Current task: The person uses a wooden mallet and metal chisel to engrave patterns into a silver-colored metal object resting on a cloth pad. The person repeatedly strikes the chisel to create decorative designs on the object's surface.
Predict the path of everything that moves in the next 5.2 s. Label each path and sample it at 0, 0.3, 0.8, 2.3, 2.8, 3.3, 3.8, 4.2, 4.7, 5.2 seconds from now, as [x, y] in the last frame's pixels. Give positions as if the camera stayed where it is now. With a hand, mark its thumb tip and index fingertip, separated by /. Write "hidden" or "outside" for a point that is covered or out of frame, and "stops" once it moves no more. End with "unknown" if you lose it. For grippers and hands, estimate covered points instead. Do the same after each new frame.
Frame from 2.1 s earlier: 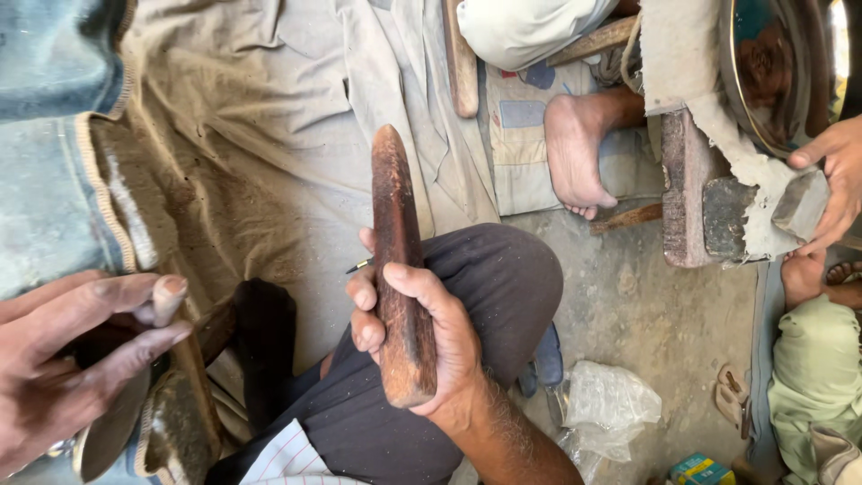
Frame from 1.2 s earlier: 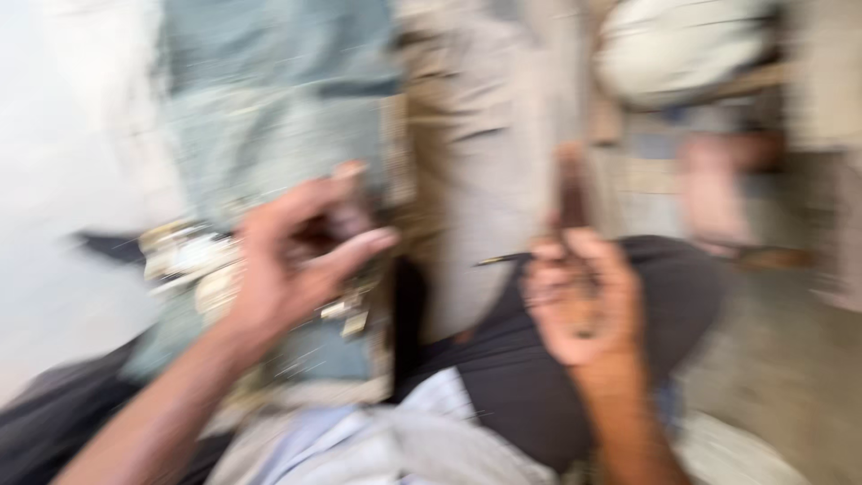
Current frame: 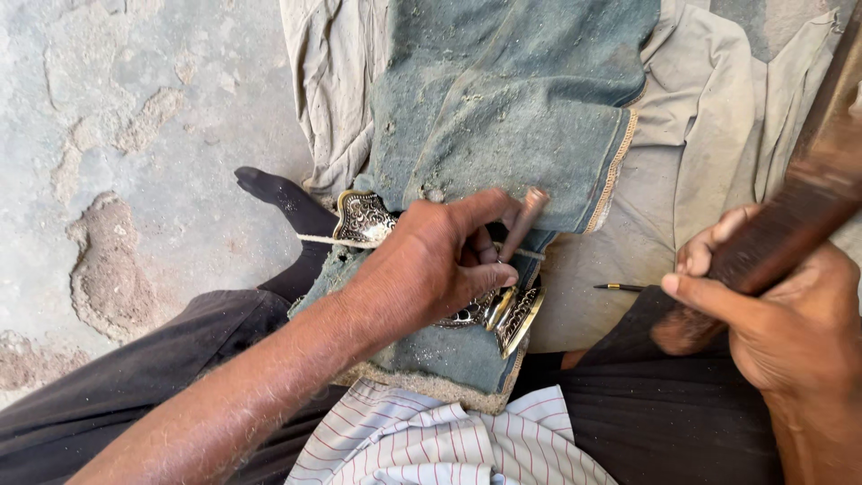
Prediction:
wooden mallet: [774, 236] [749, 163] [748, 173] [701, 225] [693, 224] [749, 253] [775, 292] [692, 289] [792, 301] [668, 190]
metal chisel: [520, 228] [529, 232] [526, 230] [537, 237] [536, 236] [540, 237] [543, 238] [455, 205] [461, 230] [462, 229]
left hand: [516, 281]/[506, 235] [521, 279]/[524, 225] [522, 276]/[522, 221] [523, 284]/[537, 222] [521, 283]/[538, 220] [523, 280]/[539, 223] [525, 283]/[543, 222] [477, 267]/[480, 199] [462, 278]/[451, 234] [465, 278]/[457, 224]
right hand: [685, 275]/[723, 247] [681, 266]/[699, 222] [730, 277]/[722, 251] [710, 279]/[711, 270] [701, 279]/[714, 261] [698, 273]/[708, 246] [720, 302]/[725, 272] [639, 317]/[660, 268] [757, 272]/[755, 244] [707, 209]/[714, 170]

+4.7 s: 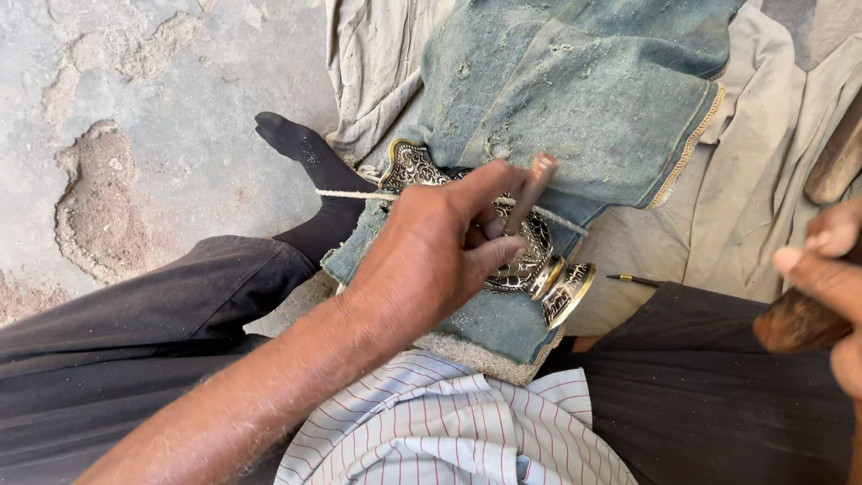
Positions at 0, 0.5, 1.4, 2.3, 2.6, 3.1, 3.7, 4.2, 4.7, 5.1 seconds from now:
wooden mallet: [824, 307] [712, 185] [711, 109] [780, 57] [703, 98] [668, 110] [804, 106] [849, 290] [805, 327] [844, 256]
metal chisel: [527, 197] [530, 195] [517, 188] [508, 188] [510, 191] [518, 194] [527, 201] [548, 201] [578, 193] [592, 206]
left hand: [522, 248]/[515, 201] [526, 248]/[524, 189] [523, 244]/[508, 191] [514, 244]/[499, 186] [517, 247]/[503, 185] [517, 248]/[511, 186] [527, 255]/[524, 194] [541, 260]/[546, 193] [563, 254]/[567, 193] [569, 259]/[584, 197]
right hand: [790, 276]/[795, 248] [751, 208]/[764, 169] [740, 170]/[738, 140] [756, 138]/[757, 119] [754, 159]/[745, 128] [719, 171]/[716, 128] [721, 210]/[726, 172] [797, 254]/[799, 254] [789, 273]/[796, 271] [793, 276]/[808, 260]

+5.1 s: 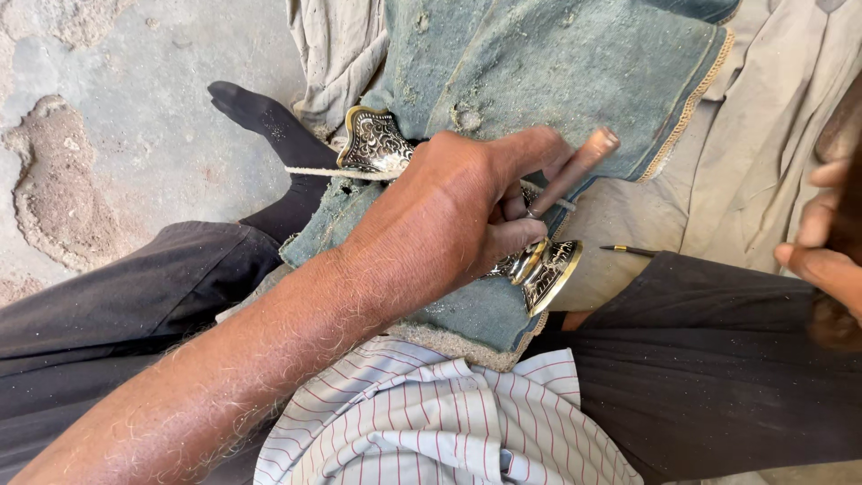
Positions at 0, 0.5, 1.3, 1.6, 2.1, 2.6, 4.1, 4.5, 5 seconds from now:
wooden mallet: [846, 222] [849, 220] [815, 175] [791, 220] outside [831, 233] [756, 179] [826, 302] [857, 203]
metal chisel: [570, 176] [578, 184] [571, 184] [571, 183] [552, 166] [551, 160] [569, 177] [577, 182] [580, 189]
left hand: [545, 237]/[561, 167] [549, 243]/[575, 166] [539, 236]/[562, 178] [550, 234]/[573, 175] [538, 232]/[530, 183] [537, 230]/[541, 163] [538, 237]/[566, 170] [544, 241]/[574, 171] [539, 246]/[580, 178]
right hand: [790, 244]/[807, 227] [789, 265]/[808, 237] [793, 274]/[809, 239] [787, 274]/[798, 234] [811, 228]/[839, 193] [753, 233]/[778, 206] [759, 262]/[779, 227] [777, 265]/[786, 250] [769, 290]/[792, 272]

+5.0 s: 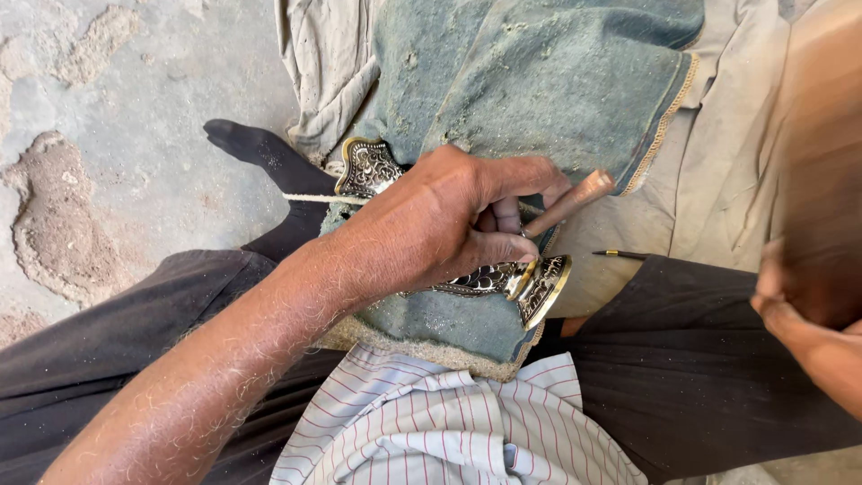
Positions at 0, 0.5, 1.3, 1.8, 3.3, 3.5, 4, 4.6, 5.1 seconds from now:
wooden mallet: [824, 202] [746, 248] [790, 347] [751, 266] [719, 278] [749, 281] [703, 292] [753, 302] [699, 318]
metal chisel: [566, 206] [570, 216] [558, 169] [529, 203] [583, 228] [583, 229] [579, 237] [579, 247] [573, 263]
left hand: [531, 260]/[566, 196] [536, 264]/[568, 205] [536, 247]/[547, 195] [514, 267]/[527, 210] [549, 270]/[577, 221] [546, 272]/[581, 220] [542, 278]/[579, 228] [531, 282]/[574, 241] [523, 291]/[566, 260]
right hand: [751, 286]/[771, 268] [751, 309]/[745, 322] [756, 303]/[768, 282] [722, 289]/[720, 252] [710, 334]/[722, 312] [695, 348]/[715, 329] [677, 358]/[700, 328] [683, 372]/[705, 352] [670, 379]/[694, 358]

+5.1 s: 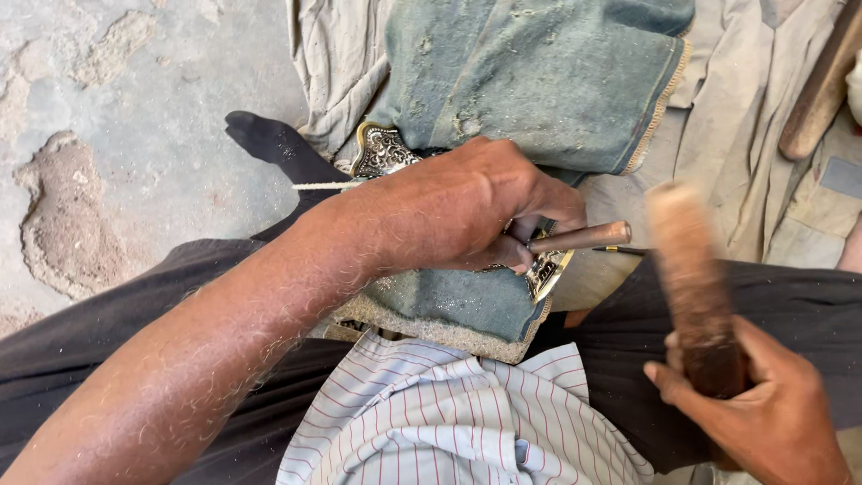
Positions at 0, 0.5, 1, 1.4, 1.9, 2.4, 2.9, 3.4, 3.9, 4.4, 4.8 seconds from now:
wooden mallet: [700, 303] [679, 334] [728, 315] [736, 300] [808, 310] [800, 149] [793, 176] [787, 210] [731, 168] [789, 186] [785, 173]
metal chisel: [578, 238] [576, 252] [481, 436] [512, 193] [560, 186] [568, 187] [569, 192] [570, 194] [574, 200] [567, 194] [567, 194]
left hand: [530, 268]/[571, 236] [534, 268]/[575, 243] [457, 462]/[475, 434] [497, 244]/[507, 201] [543, 239]/[550, 186] [544, 236]/[567, 178] [540, 239]/[565, 180] [552, 236]/[569, 184] [548, 234]/[568, 189] [544, 240]/[562, 187] [545, 240]/[561, 191]
right hand: [674, 364]/[697, 343] [644, 377]/[668, 368] [721, 322]/[693, 302] [724, 292]/[698, 280] [761, 308]/[805, 254] [738, 239]/[743, 210] [730, 242]/[733, 208] [723, 235]/[736, 230] [716, 241]/[728, 204] [727, 256]/[730, 238] [717, 245]/[728, 238]

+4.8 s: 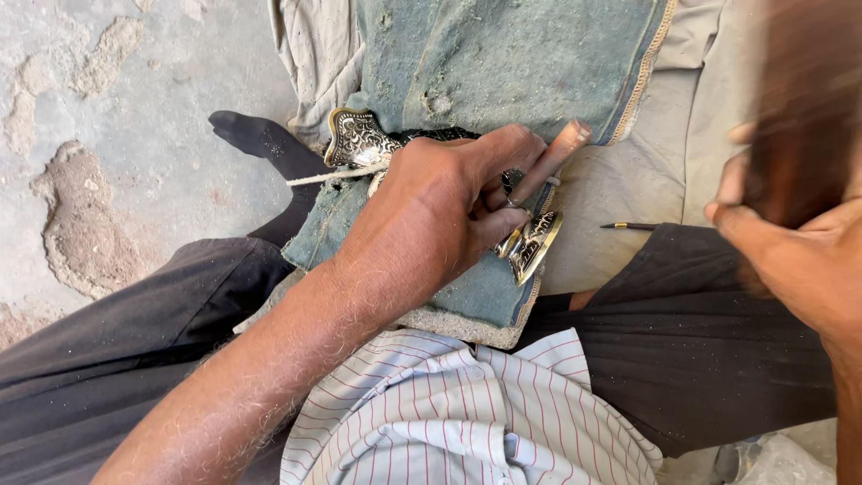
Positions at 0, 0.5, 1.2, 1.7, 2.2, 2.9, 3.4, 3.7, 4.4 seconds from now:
wooden mallet: [805, 128] [779, 113] [800, 115] [806, 126] [698, 120] [813, 209] [839, 148] [839, 201] [744, 168]
metal chisel: [545, 164] [546, 164] [545, 165] [545, 163] [543, 166] [540, 165] [480, 124] [504, 140] [528, 155]
left hand: [526, 216]/[537, 161] [524, 220]/[524, 168] [525, 219]/[533, 162] [525, 217]/[529, 159] [528, 217]/[535, 154] [517, 212]/[508, 173] [489, 193]/[464, 157] [494, 205]/[499, 135] [505, 217]/[531, 138]
right hand: [731, 213]/[742, 205] [714, 206]/[714, 169] [701, 185]/[706, 136] [714, 184]/[723, 122] [719, 201]/[728, 159] [752, 192]/[783, 138] [785, 153]/[838, 106] [820, 141]/[838, 142] [748, 253]/[774, 245]

